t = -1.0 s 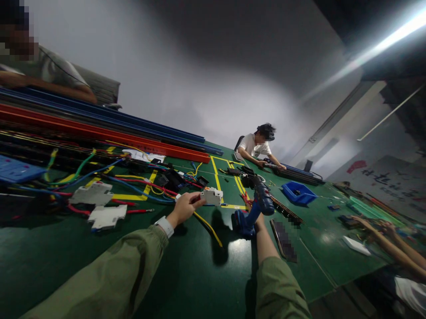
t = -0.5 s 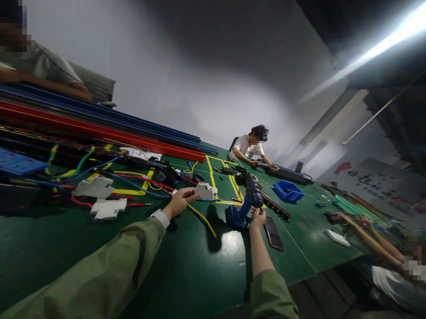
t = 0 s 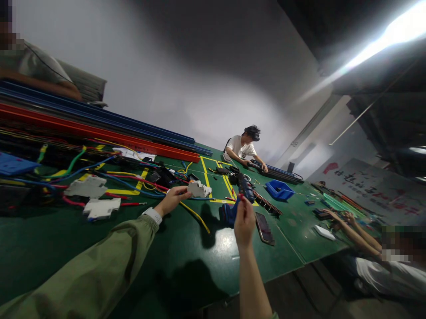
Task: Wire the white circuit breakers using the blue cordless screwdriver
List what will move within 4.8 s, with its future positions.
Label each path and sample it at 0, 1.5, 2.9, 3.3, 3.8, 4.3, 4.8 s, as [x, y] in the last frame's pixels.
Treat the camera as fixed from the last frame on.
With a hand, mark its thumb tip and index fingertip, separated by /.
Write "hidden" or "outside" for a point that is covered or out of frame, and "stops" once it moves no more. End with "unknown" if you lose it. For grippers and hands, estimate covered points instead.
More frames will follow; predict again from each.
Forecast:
white circuit breaker with yellow wire: [199, 190] [198, 195] [197, 198] stops
short red wire: [243, 204] [211, 199] [212, 204] [211, 205] [212, 204] hidden hidden
blue cordless screwdriver: [240, 198] [240, 198] [241, 197] [238, 214] [233, 231] [230, 239] [228, 242]
right hand: [241, 204]/[240, 196] [217, 201]/[213, 201] [235, 196]/[236, 192] [232, 211]/[233, 204] [226, 222]/[226, 220] [222, 230]/[222, 227] [221, 233]/[221, 229]

